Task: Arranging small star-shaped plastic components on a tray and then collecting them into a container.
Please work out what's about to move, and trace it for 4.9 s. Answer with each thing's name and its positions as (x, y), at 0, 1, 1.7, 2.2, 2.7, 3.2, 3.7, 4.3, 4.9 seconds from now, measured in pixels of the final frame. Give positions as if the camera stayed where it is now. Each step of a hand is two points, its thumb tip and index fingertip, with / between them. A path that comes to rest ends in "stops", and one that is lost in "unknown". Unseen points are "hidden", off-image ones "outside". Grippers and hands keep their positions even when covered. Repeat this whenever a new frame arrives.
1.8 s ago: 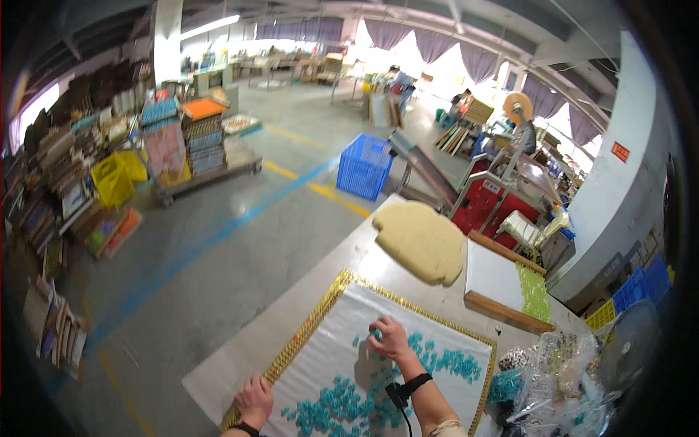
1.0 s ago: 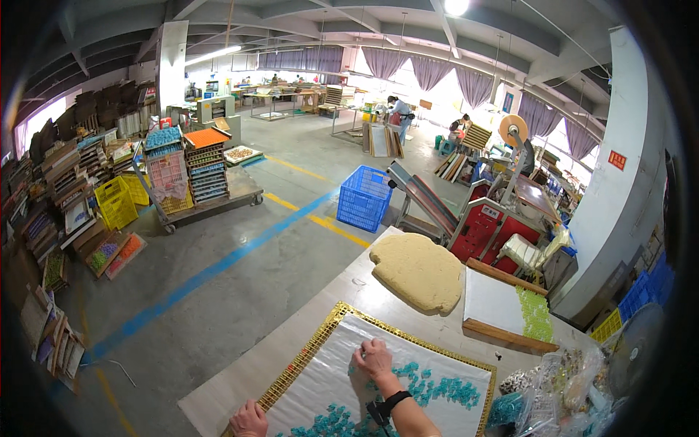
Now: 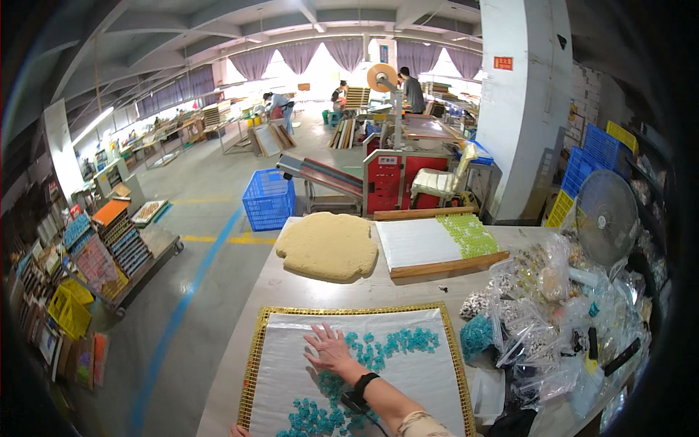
pile of teal star-shaped plastic pieces: (349, 377) (350, 391) (345, 391) (353, 387) (362, 374) (381, 369) (384, 378) (366, 379) (356, 407)
left hand: (241, 427)/(240, 430) (237, 416)/(238, 415) outside/(295, 417) (343, 416)/(349, 397) (363, 350)/(356, 331) (394, 340)/(395, 320) (385, 365)/(393, 349) (376, 362)/(375, 342) (366, 391)/(368, 372)
right hand: (308, 354)/(309, 335) outside/(284, 426) outside (391, 393)/(386, 375) (413, 340)/(415, 329) (402, 341)/(404, 326) (411, 355)/(408, 342) (382, 361)/(388, 343) (384, 388)/(386, 367)

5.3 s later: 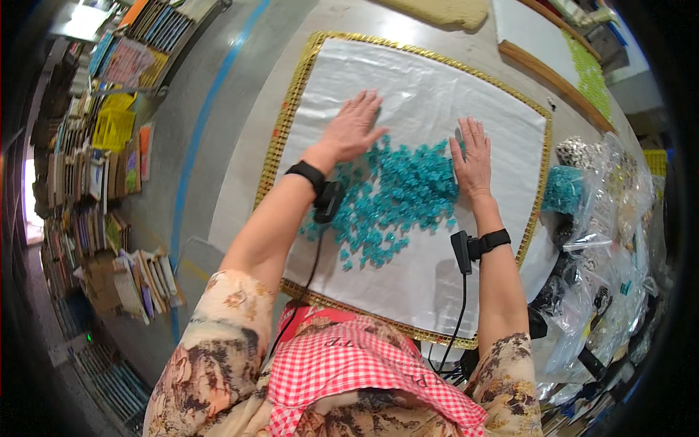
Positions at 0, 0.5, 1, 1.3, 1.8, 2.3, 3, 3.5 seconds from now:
pile of teal star-shaped plastic pieces: (395, 194) (388, 202) (372, 210) (383, 204) (379, 205) (386, 198) (380, 203) (380, 203)
left hand: (386, 128)/(384, 100) (374, 167)/(366, 136) (310, 225)/(302, 203) (311, 258)/(295, 236) (271, 303)/(265, 291) unknown
right hand: (451, 142)/(457, 120) (426, 157)/(429, 135) (345, 244)/(321, 225) (328, 226)/(308, 221) (348, 246)/(326, 240) (373, 230)/(358, 225) (444, 249)/(433, 240) (495, 260)/(492, 251)

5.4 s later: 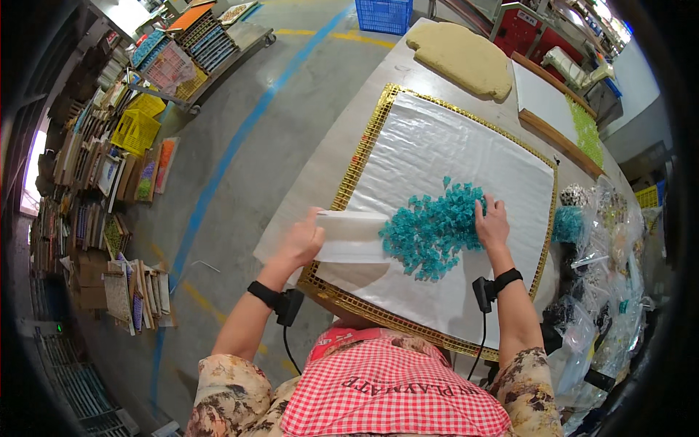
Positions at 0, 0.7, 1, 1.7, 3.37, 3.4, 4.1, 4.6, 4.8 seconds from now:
pile of teal star-shaped plastic pieces: (434, 229) (428, 230) (423, 226) (426, 220) (401, 250) (402, 251) (387, 258) (390, 261) (394, 256)
white plastic scoop container: (353, 237) (364, 252) (366, 248) (363, 253) (377, 268) (378, 268) (374, 272) (380, 271) (391, 259)
left hand: (319, 228)/(320, 211) (332, 246)/(331, 229) (330, 242)/(329, 225) (331, 258)/(328, 244) (339, 267)/(336, 249) (342, 268)/(339, 249) (348, 277)/(341, 257) (341, 282)/(341, 257) (352, 279)/(352, 253)
right hand: (477, 205)/(486, 197) (467, 213)/(475, 208) (449, 221)/(459, 216) (390, 242)/(391, 225) (449, 220)/(454, 217) (449, 221)/(454, 218) (406, 245)/(412, 241) (476, 233)/(482, 220) (486, 239)/(493, 234)

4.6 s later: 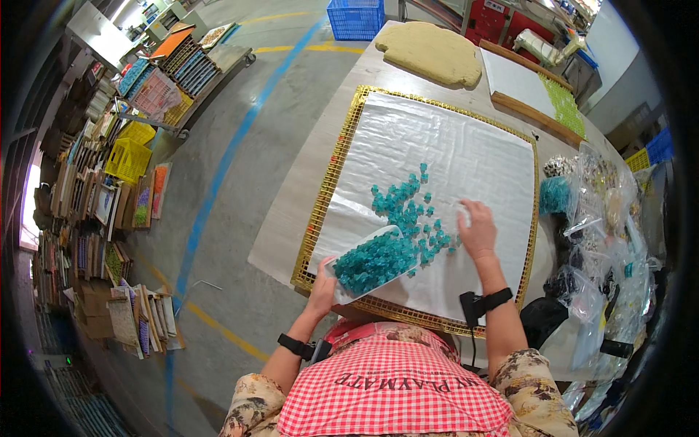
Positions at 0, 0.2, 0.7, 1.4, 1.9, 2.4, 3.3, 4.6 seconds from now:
pile of teal star-shaped plastic pieces: (380, 253) (383, 249) (353, 265) (350, 268) (374, 264) (478, 225) (491, 229) (499, 224)
white plastic scoop container: (371, 264) (380, 252) (349, 269) (349, 269) (376, 264) (477, 227) (493, 227) (501, 224)
left hand: (333, 278)/(331, 254) (343, 273)/(340, 248) (311, 284)/(314, 261) (314, 284)/(314, 261) (358, 268)/(356, 243) (451, 247)/(443, 220) (413, 202)/(416, 196) (401, 220)/(400, 205)
right hand: (460, 214)/(463, 201) (472, 220)/(478, 214) (408, 250)/(415, 237) (407, 257)/(405, 247) (386, 252)/(386, 239) (510, 233)/(522, 223) (503, 235)/(503, 228) (414, 216)/(415, 201)

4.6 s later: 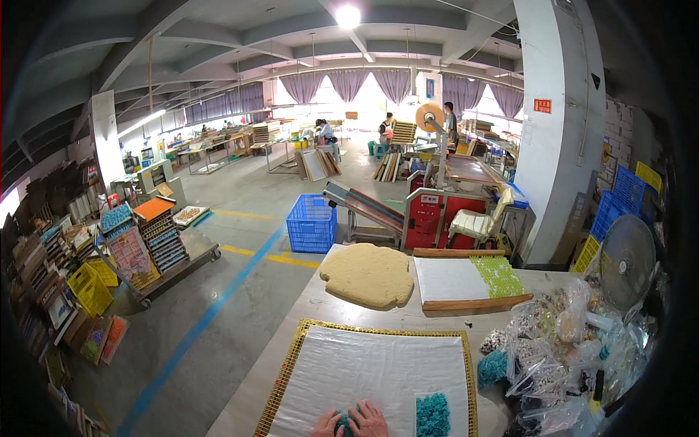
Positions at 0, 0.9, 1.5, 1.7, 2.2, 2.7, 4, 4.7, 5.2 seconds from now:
left hand: (340, 428)/(338, 417) outside/(347, 429) (328, 429)/(336, 429) (353, 418)/(363, 416) (429, 402)/(437, 396) (407, 406)/(410, 397) outside outside outside
right hand: (351, 424)/(352, 412) (345, 436)/(345, 428) (349, 426)/(343, 430) (381, 422)/(373, 424) (459, 407)/(447, 407) (466, 399)/(456, 401) outside outside outside

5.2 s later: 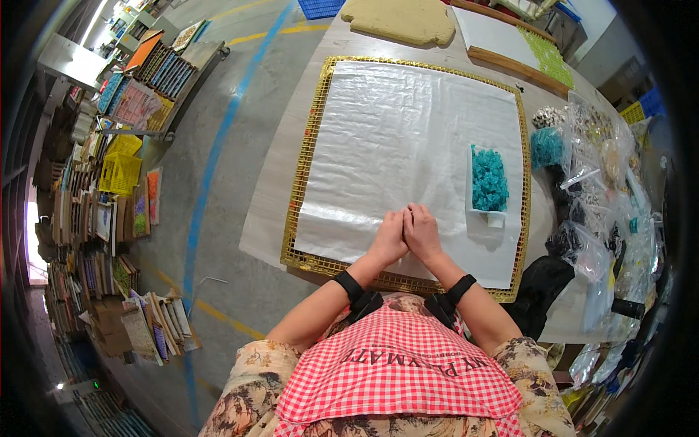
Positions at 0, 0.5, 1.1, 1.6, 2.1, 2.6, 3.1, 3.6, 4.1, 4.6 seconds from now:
left hand: (408, 233)/(407, 215) (440, 226)/(441, 196) (489, 199)/(499, 177) (404, 236)/(406, 213) (403, 244)/(404, 236) (494, 198)/(500, 193) (374, 239)/(382, 220) (370, 252)/(367, 225) (458, 268)/(470, 246) (437, 276)/(442, 250)
right hand: (406, 212)/(407, 212) (442, 189)/(436, 194) (506, 173)/(502, 174) (499, 166)/(496, 160) (517, 165)/(511, 157) (541, 193)/(537, 187) (587, 248)/(584, 244) (581, 247)/(582, 244) (599, 243)/(597, 237) (606, 193)/(603, 190)

